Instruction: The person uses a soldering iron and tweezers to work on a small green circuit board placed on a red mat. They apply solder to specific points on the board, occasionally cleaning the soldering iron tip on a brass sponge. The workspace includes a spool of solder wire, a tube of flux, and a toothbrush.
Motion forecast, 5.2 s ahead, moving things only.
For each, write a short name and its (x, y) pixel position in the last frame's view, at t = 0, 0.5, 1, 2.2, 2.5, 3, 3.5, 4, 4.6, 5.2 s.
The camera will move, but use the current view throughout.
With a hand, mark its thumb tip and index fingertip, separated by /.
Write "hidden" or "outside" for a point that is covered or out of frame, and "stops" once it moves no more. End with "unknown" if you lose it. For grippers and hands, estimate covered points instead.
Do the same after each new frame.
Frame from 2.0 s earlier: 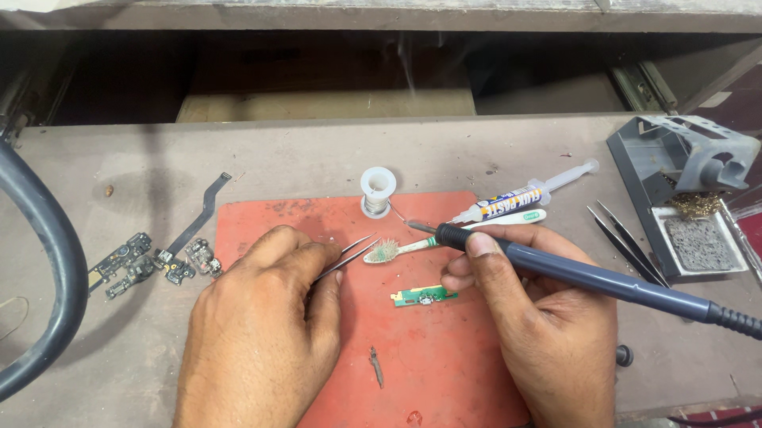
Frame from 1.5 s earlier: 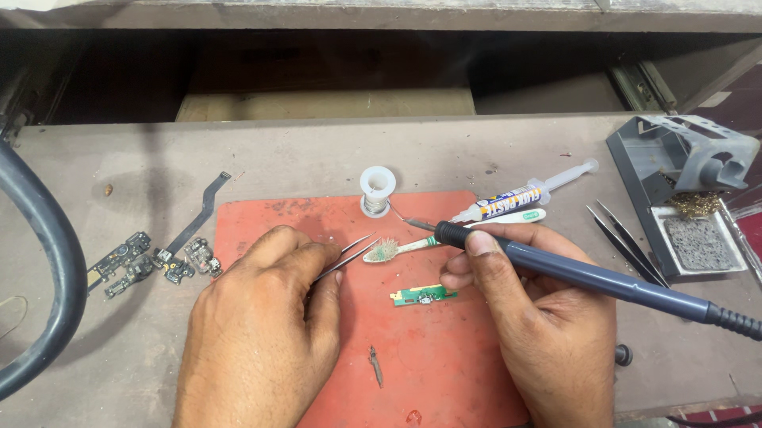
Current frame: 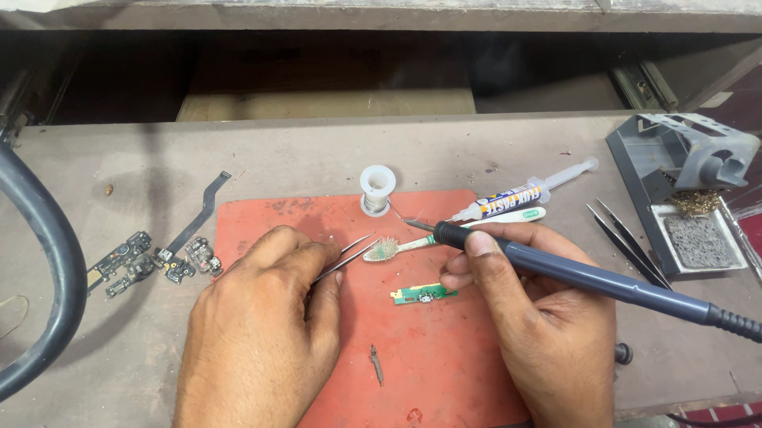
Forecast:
blue soldering iron: (583, 275) (610, 293) (619, 329) (608, 349) (610, 350) (606, 350) (588, 353) (549, 376) (527, 380) (528, 372)
black tweezers with silver tips: (333, 264) (328, 262) (338, 272) (323, 313) (325, 312) (327, 314) (340, 315) (339, 314) stops
small green circuit board: (423, 294) (423, 294) (423, 294) (423, 294) (427, 284) (423, 286) (429, 284) (425, 282) (418, 278) (417, 278)
left hand: (330, 278)/(333, 254) (321, 282)/(324, 255) (344, 287)/(341, 264) (327, 318)/(327, 311) (330, 316)/(327, 309) (339, 313)/(331, 311) (352, 316)/(348, 315) (352, 315)/(352, 315) (348, 307)/(349, 309) (350, 306)/(348, 309)
right hand: (476, 244)/(467, 234) (505, 254)/(494, 244) (529, 285)/(517, 264) (546, 316)/(527, 290) (548, 317)/(529, 290) (543, 316)/(527, 287) (533, 328)/(524, 299) (507, 344)/(514, 307) (478, 354)/(490, 325) (478, 351)/(493, 323)

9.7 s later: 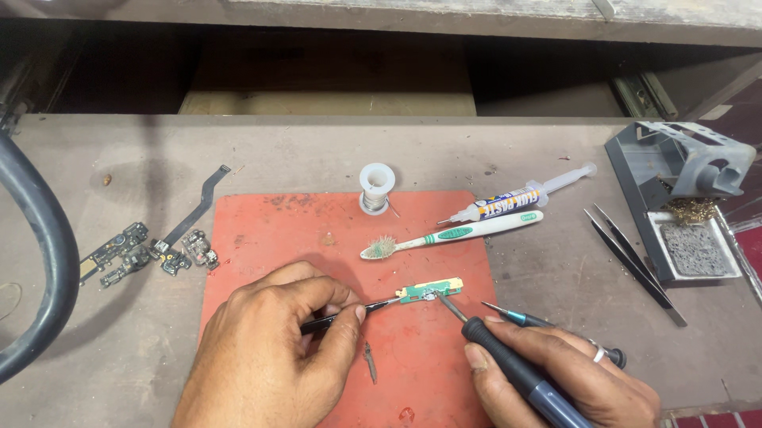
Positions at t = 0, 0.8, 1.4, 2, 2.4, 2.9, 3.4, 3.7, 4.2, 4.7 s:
right hand: (482, 355)/(497, 326) (478, 352)/(496, 328) (477, 357)/(489, 344) (479, 353)/(495, 330) (477, 355)/(496, 329) (478, 352)/(496, 328) (479, 351)/(497, 335) stops

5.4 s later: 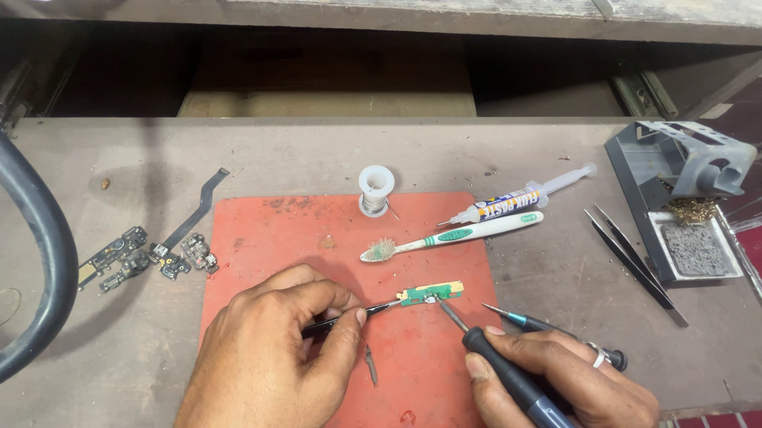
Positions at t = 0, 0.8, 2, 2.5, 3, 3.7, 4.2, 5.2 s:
blue soldering iron: (526, 392) (533, 399) (547, 400) (618, 404) outside outside outside outside
black tweezers with silver tips: (341, 320) (343, 322) (361, 302) (410, 293) (552, 224) (721, 142) (738, 132) outside
small green circuit board: (430, 292) (432, 294) (433, 321) (433, 321) hidden hidden hidden hidden
left hand: (354, 315)/(353, 317) (353, 324)/(351, 319) (353, 286)/(339, 301) (386, 316)/(410, 271) (643, 259)/(657, 252) (696, 155)/(707, 139) (707, 138)/(738, 118) outside
right hand: (479, 356)/(497, 338) (484, 361)/(498, 339) (493, 364)/(508, 335) (554, 369)/(556, 338) (752, 279)/outside (743, 197)/(748, 180) (741, 203)/(750, 189) outside

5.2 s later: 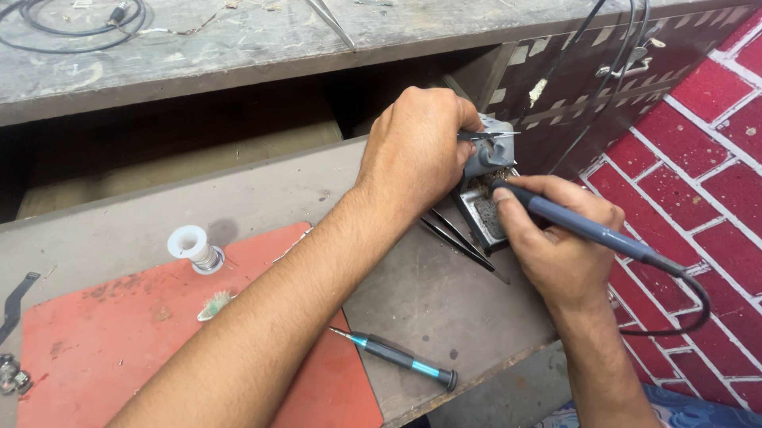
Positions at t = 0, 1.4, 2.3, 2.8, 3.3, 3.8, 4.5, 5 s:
blue soldering iron: (576, 224) (573, 234) (579, 231) (575, 229) (578, 230) (577, 230) (626, 239) (619, 290)
black tweezers with silver tips: (476, 136) (475, 136) (475, 138) (473, 135) (473, 137) (471, 137) (473, 141) (331, 188)
left hand: (469, 148)/(477, 124) (466, 150)/(465, 135) (469, 150)/(470, 126) (465, 148)/(468, 126) (466, 149)/(466, 129) (463, 148)/(462, 130) (460, 150)/(457, 144) (330, 193)/(341, 189)
right hand: (505, 192)/(512, 177) (504, 200)/(509, 185) (512, 196)/(519, 181) (500, 201)/(506, 180) (500, 201)/(507, 187) (505, 193)/(514, 178) (558, 210)/(555, 204) (605, 260)/(576, 285)

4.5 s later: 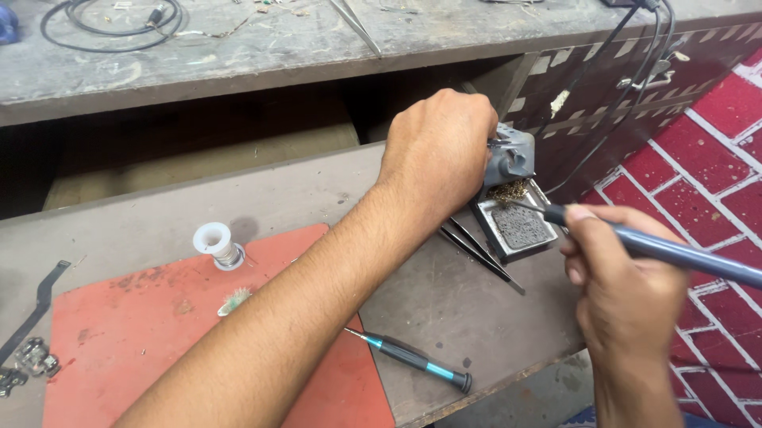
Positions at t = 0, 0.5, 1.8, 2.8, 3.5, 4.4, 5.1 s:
blue soldering iron: (649, 246) (640, 297) (470, 341) (394, 389) (390, 385) (391, 385) (383, 387)
black tweezers with silver tips: (494, 143) (356, 183) (249, 351) (243, 362) (243, 362) (239, 365) (240, 357)
small green circuit board: hidden (318, 322) (318, 322) (297, 337) (291, 338) (287, 341) (287, 335)
left hand: (481, 152)/(478, 146) (357, 188)/(365, 185) (246, 379)/(263, 334) (208, 401)/(219, 366) (215, 408)/(221, 366) (210, 410)/(219, 373) (209, 410)/(219, 367)
right hand: (580, 215)/(576, 209) (625, 266)/(595, 291) (423, 316)/(422, 294) (362, 376)/(376, 344) (359, 373)/(373, 343) (368, 384)/(366, 349) (359, 377)/(364, 341)

